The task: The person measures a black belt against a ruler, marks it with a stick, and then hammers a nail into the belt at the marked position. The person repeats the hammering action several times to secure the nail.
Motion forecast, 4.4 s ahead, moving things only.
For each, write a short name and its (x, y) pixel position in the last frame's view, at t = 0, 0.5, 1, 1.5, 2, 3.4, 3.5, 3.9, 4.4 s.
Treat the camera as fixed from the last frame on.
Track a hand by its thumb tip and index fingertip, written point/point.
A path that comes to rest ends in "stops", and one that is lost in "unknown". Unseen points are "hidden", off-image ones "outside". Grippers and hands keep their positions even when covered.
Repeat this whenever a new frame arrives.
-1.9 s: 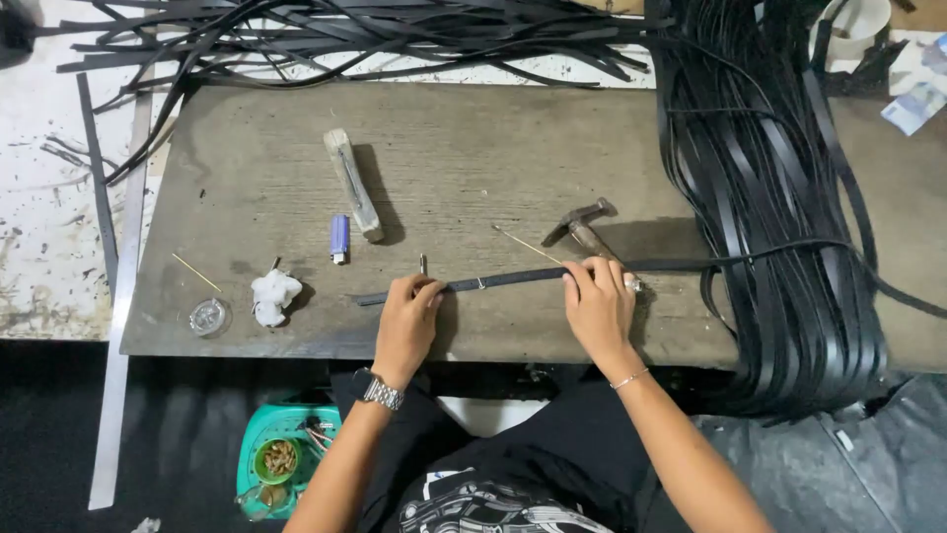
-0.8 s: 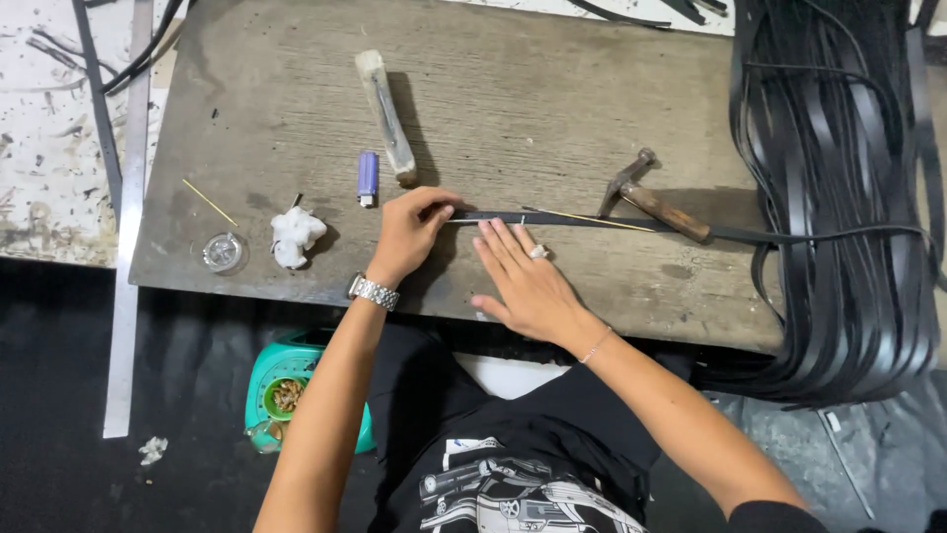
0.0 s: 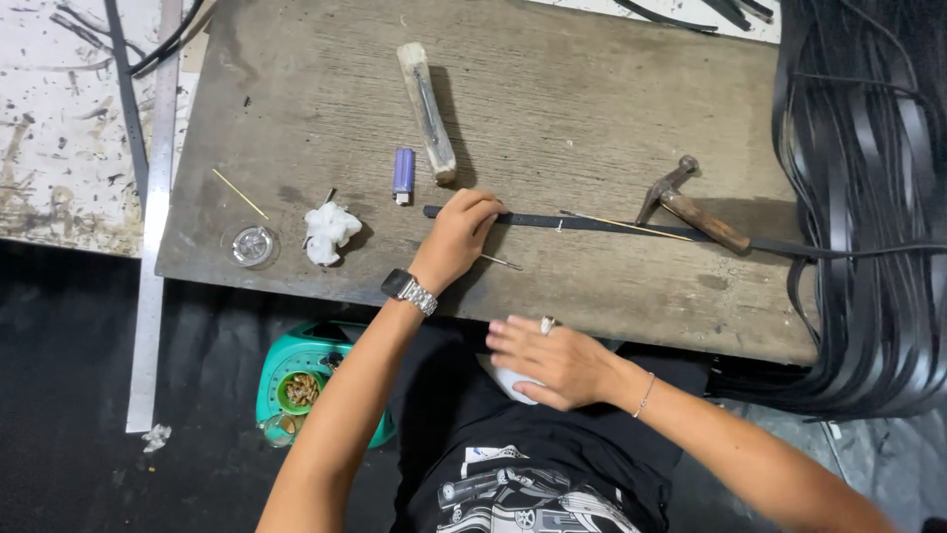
black leather strap with punched holes: (762, 244) (766, 248) (770, 247) (779, 244) (790, 245) (847, 279) stops
plain black leather strap: hidden hidden hidden hidden hidden (842, 415) (848, 423) (864, 407) (847, 389)
short silver metal rod: (499, 261) (499, 261) (499, 261) (517, 235) hidden (549, 243) stops
left hand: (494, 212)/(502, 211) (490, 214)/(502, 210) (491, 208)/(500, 203) (506, 235)/(512, 220) (507, 215)/(518, 213) (851, 378)/(853, 381) (866, 372)/(875, 369) (881, 343)/(892, 340) (853, 332)/(860, 332)
right hand: (513, 386)/(493, 360) (477, 357)/(461, 312) (572, 309)/(565, 287) (557, 316)/(548, 288) (580, 302)/(580, 279) (859, 446)/(851, 419) (860, 466)/(850, 439) (861, 506)/(857, 445) (848, 509)/(853, 442)

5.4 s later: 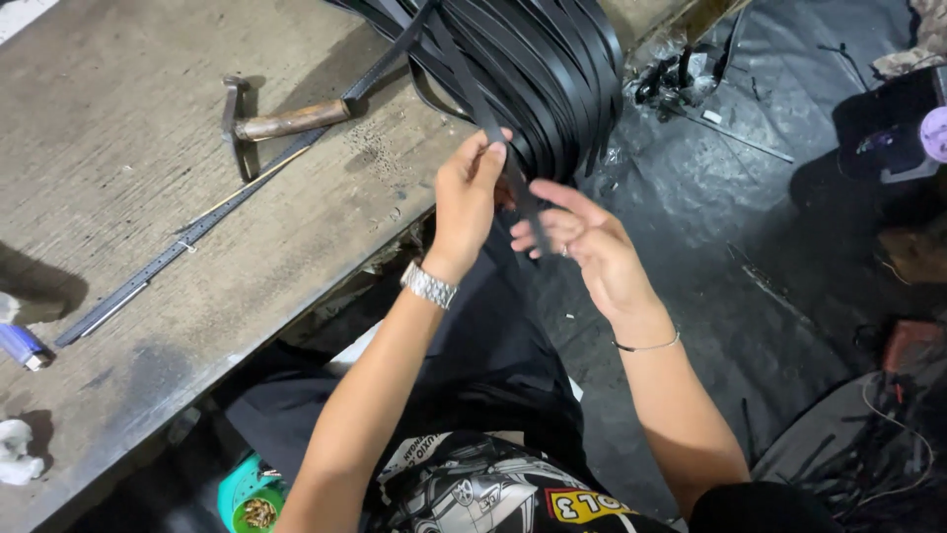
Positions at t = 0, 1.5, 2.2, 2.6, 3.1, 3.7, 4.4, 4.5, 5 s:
plain black leather strap: (471, 92) (587, 268) (555, 289) (438, 239) (337, 174) (334, 157) (349, 150) (343, 149) (317, 154)
left hand: (494, 147)/(507, 137) (576, 278)/(585, 285) (551, 281)/(562, 263) (388, 274)/(401, 293) (218, 280)/(224, 301) (196, 303)/(190, 300) (190, 316)/(188, 311) (177, 315)/(169, 311) (162, 322)/(159, 321)
right hand: (570, 250)/(535, 185) (547, 198)/(529, 192) (560, 246)/(533, 234) (594, 123)/(577, 123) outside (359, 190)/(354, 145) (321, 242)/(300, 203) (311, 250)/(288, 214) (285, 184)/(293, 178)

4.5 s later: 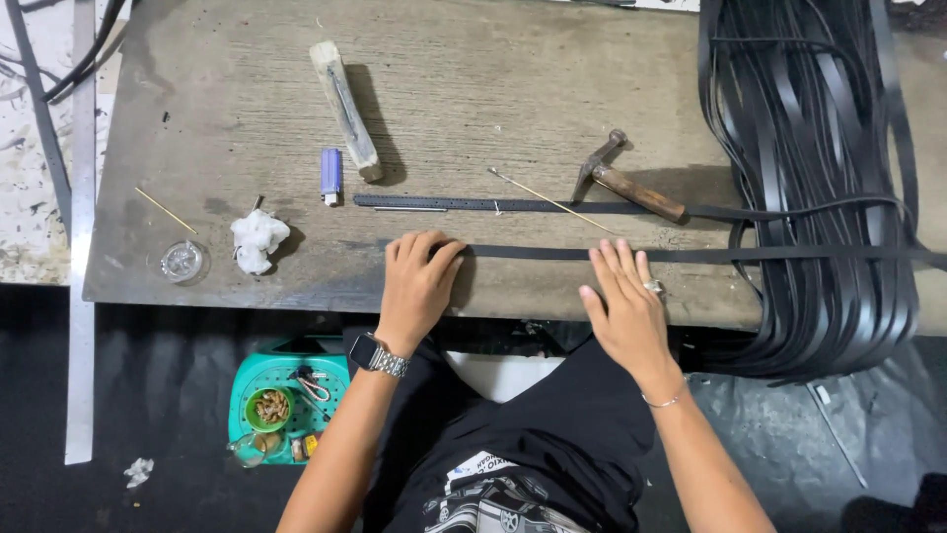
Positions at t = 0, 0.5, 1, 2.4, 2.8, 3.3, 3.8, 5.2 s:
black leather strap with punched holes: (698, 212) (698, 212) (689, 208) (704, 206) (700, 202) (691, 205) (700, 207) (693, 246)
plain black leather strap: (703, 256) (694, 250) (672, 248) (701, 253) (698, 256) (691, 258) (700, 257) (693, 262)
thin yellow marking stick with gray tip: (552, 201) (545, 195) (497, 133) stops
left hand: (459, 254)/(461, 248) (449, 251)/(449, 249) (446, 250)/(444, 247) (435, 259)/(446, 247) (433, 256)/(445, 247) (433, 259)/(445, 247) (434, 257)/(446, 248) (444, 250)/(445, 241)
right hand: (580, 287)/(589, 251) (588, 223)/(596, 224) (466, 206)/(469, 200) (599, 234)/(588, 214) (588, 224)/(587, 218) (584, 234)/(588, 221) (595, 231)/(597, 230) (582, 261)/(583, 253)

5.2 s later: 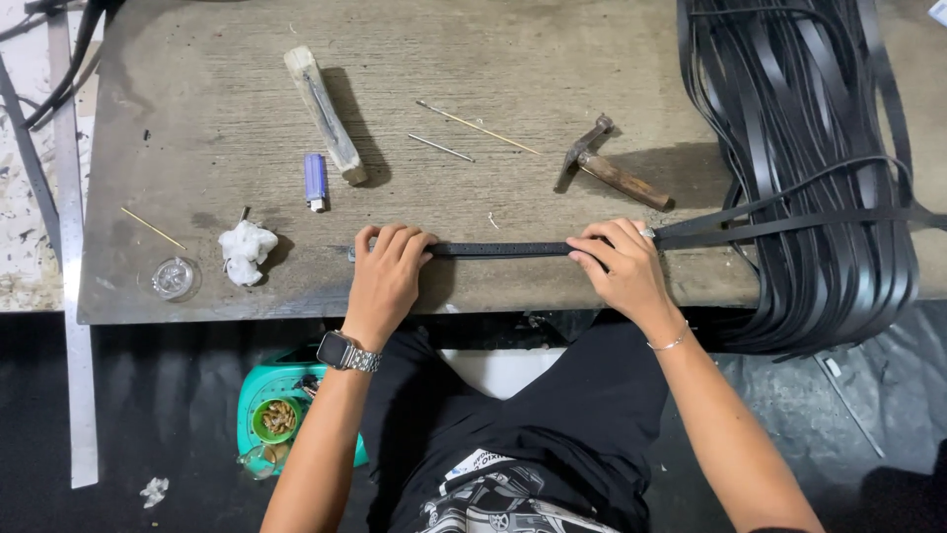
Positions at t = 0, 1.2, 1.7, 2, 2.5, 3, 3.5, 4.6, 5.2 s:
black leather strap with punched holes: (681, 227) (696, 222) (710, 227) (698, 233) (686, 239) (684, 239) (684, 239) (686, 235) (668, 231)
plain black leather strap: (681, 243) (698, 235) (712, 235) (701, 237) (690, 243) (687, 244) (688, 244) (689, 240) (668, 237)
left hand: (430, 250)/(431, 240) (431, 250)/(435, 243) (429, 250)/(435, 242) (431, 255)/(435, 247) (421, 256)/(434, 241) (417, 253)/(431, 244) stops
right hand: (571, 250)/(571, 243) (606, 245)/(607, 235) (619, 249)/(616, 246) (618, 246)/(613, 239) (620, 246)/(613, 242) (620, 247)/(614, 242) (619, 248)/(614, 242) (619, 248)/(613, 243) (542, 165)/(543, 162)

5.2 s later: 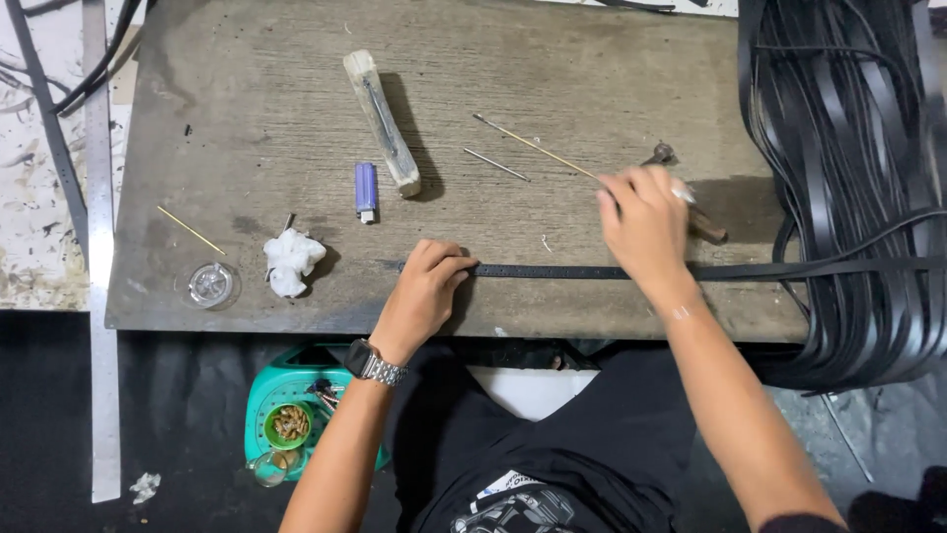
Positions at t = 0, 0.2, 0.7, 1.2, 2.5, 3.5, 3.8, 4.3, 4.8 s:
thin yellow marking stick with gray tip: (539, 148) (536, 148) (589, 201) (566, 225) (568, 244) (561, 258) (575, 248) (594, 251) (601, 254)
left hand: (463, 269)/(471, 264) (466, 271)/(471, 265) (466, 271)/(473, 265) (465, 269)/(472, 263) (465, 268)/(474, 262) (496, 272)/(495, 263) (498, 269)/(497, 264) (499, 271)/(498, 262) (517, 272)/(513, 263)
right hand: (601, 190)/(602, 186) (577, 174)/(584, 172) (525, 245)/(536, 238) (507, 247)/(512, 246) (511, 258)/(516, 258) (508, 265)/(511, 265) (516, 258)/(521, 260) (537, 262)/(542, 263) (537, 261)/(543, 263)

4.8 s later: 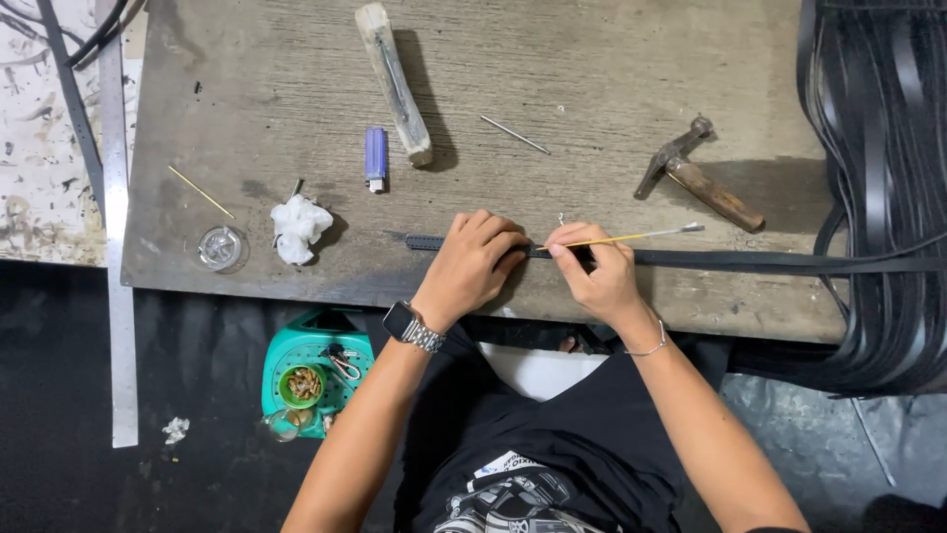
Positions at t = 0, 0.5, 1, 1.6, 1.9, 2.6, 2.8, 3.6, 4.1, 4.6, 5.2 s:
black leather strap with punched holes: (764, 261) (761, 260) (771, 262) (772, 262) (771, 262) (782, 263) stops
plain black leather strap: (764, 266) (761, 265) (770, 268) (772, 268) stops
thin yellow marking stick with gray tip: (618, 238) (594, 256) (627, 243) (633, 246) (620, 249) (646, 242) (646, 241) (635, 251) (676, 247) (682, 249) (654, 266)
left hand: (527, 253)/(523, 244) (527, 253)/(523, 243) (526, 252)/(523, 243) (545, 256)/(542, 245) (544, 255)/(542, 247) (542, 257)/(538, 249) (552, 260)/(552, 237) (562, 256)/(560, 245) (563, 259)/(562, 246) (574, 260)/(573, 247) (573, 260)/(571, 249)
right hand: (548, 243)/(555, 245) (538, 248)/(541, 249) (564, 245)/(567, 247) (563, 246)/(568, 246) (557, 247)/(562, 249) (582, 246)/(584, 250) (582, 244)/(584, 250) (579, 248)/(585, 250) (608, 246)/(612, 250) (606, 247)/(612, 249) (596, 253)/(601, 255)

